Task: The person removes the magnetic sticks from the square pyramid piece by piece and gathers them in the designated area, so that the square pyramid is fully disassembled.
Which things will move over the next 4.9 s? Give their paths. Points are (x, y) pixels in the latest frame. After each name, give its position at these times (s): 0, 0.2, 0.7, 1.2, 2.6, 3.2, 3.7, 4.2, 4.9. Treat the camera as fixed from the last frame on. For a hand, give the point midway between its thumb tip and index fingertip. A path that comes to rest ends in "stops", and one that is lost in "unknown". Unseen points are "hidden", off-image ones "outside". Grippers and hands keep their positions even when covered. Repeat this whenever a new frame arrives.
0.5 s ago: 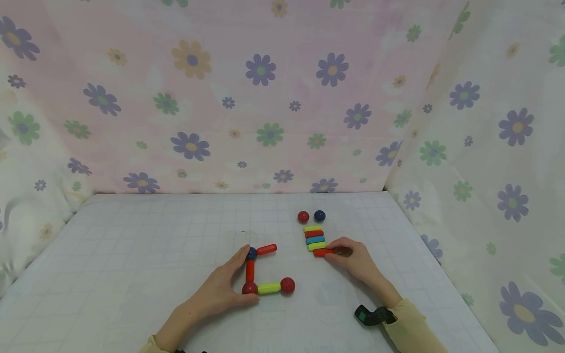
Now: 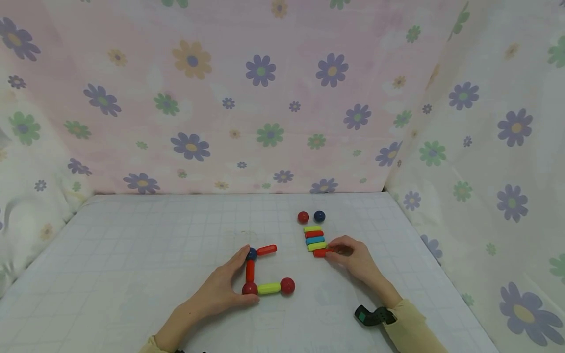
red magnetic ball: (287, 285) (287, 285) (287, 285) (287, 285) (289, 283) (289, 283) (290, 282) (293, 281) (298, 251)
right hand: (332, 251) (333, 244) (298, 259) (290, 280) (283, 290) (284, 289) (285, 288) (287, 285) (295, 252)

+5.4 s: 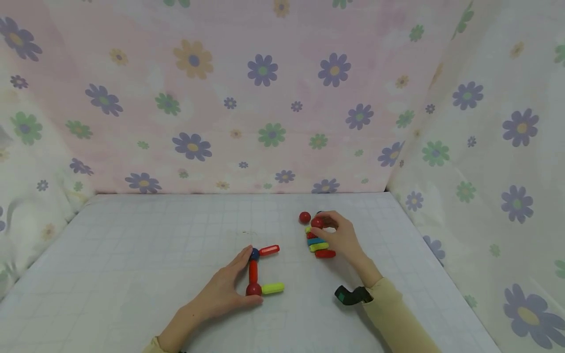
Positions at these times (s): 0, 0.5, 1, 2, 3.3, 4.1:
red magnetic ball: (318, 224) (331, 218) stops
right hand: (320, 223) (334, 217) (340, 220) (339, 220) (311, 216) (268, 251)

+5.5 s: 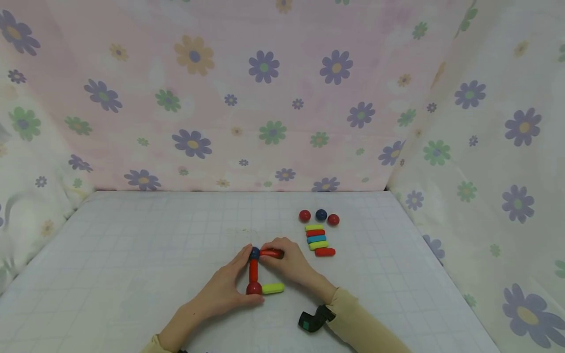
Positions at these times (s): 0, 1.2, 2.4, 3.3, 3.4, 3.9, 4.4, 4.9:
red magnetic stick: (271, 253) (289, 256) (317, 260) stops
right hand: (264, 256) (284, 257) (318, 263) (319, 261) (320, 261) (320, 259) (306, 248) (280, 267)

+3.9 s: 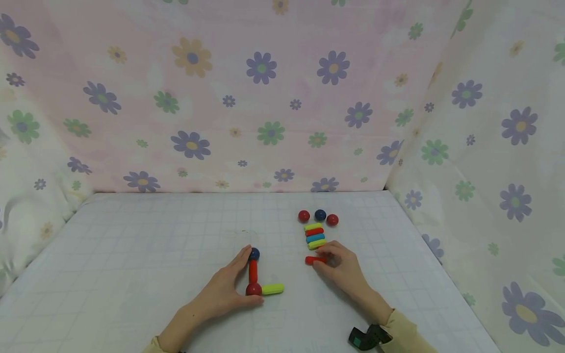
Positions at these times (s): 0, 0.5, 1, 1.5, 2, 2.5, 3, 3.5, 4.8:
yellow magnetic stick: (273, 289) (273, 289) (273, 289) (273, 289) (272, 288) (272, 288) (272, 288) (274, 287) (321, 266)
right hand: (319, 259) (304, 248) (279, 268) (269, 282) (265, 292) (264, 292) (264, 293) (265, 293) (321, 268)

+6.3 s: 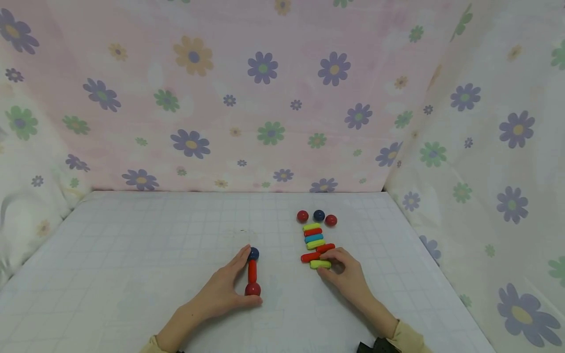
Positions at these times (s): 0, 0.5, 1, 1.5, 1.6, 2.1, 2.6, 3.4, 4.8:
dark blue magnetic ball: (253, 254) (253, 254) (254, 253) (260, 256) (264, 256) (282, 266) (282, 267) (284, 266) (276, 221)
red magnetic stick: (252, 271) (252, 271) (252, 271) (255, 274) (257, 274) (264, 270) stops
red magnetic ball: (252, 290) (252, 290) (252, 290) (252, 292) (250, 291) (246, 273) stops
right hand: (324, 265) (311, 253) (261, 253) (262, 257) (267, 257) (280, 268) (280, 269) (283, 266) (279, 221)

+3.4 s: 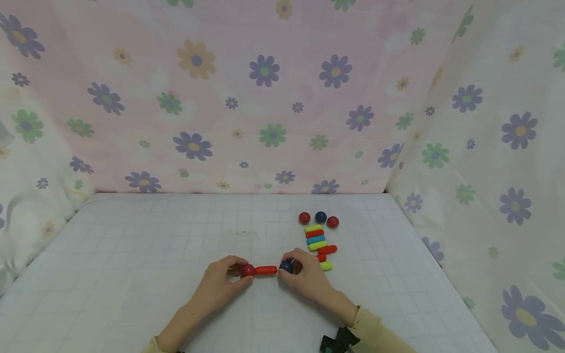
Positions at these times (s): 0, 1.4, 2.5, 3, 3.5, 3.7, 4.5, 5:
dark blue magnetic ball: (286, 268) (278, 223) stops
right hand: (285, 268) (281, 222) (281, 221) (282, 223) (271, 258) (264, 268) (259, 276) (260, 276)

